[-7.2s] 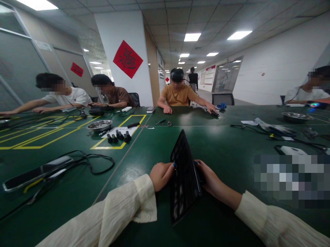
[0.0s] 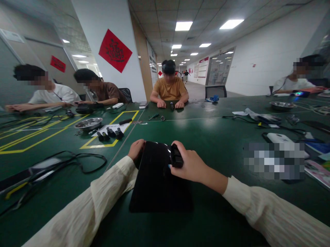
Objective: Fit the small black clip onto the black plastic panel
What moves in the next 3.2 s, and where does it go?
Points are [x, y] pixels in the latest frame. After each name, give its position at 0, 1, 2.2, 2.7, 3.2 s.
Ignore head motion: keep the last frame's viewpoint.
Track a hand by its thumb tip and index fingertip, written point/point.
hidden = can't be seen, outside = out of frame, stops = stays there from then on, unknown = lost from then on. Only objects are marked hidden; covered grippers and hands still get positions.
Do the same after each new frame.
black plastic panel: [160, 178] [160, 182] [182, 154] [175, 158] [169, 162]
small black clip: [176, 156] [163, 165] [168, 153] stops
right hand: [172, 167]/[171, 146] [160, 183]/[161, 149] [151, 199]/[146, 185] unknown

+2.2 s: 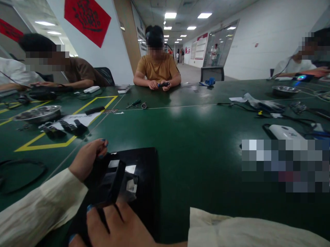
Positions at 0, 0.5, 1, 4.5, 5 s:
black plastic panel: [120, 199] [109, 203] [99, 207] [226, 126] [226, 126]
small black clip: [113, 183] [113, 183] [113, 183] [135, 151] [88, 227]

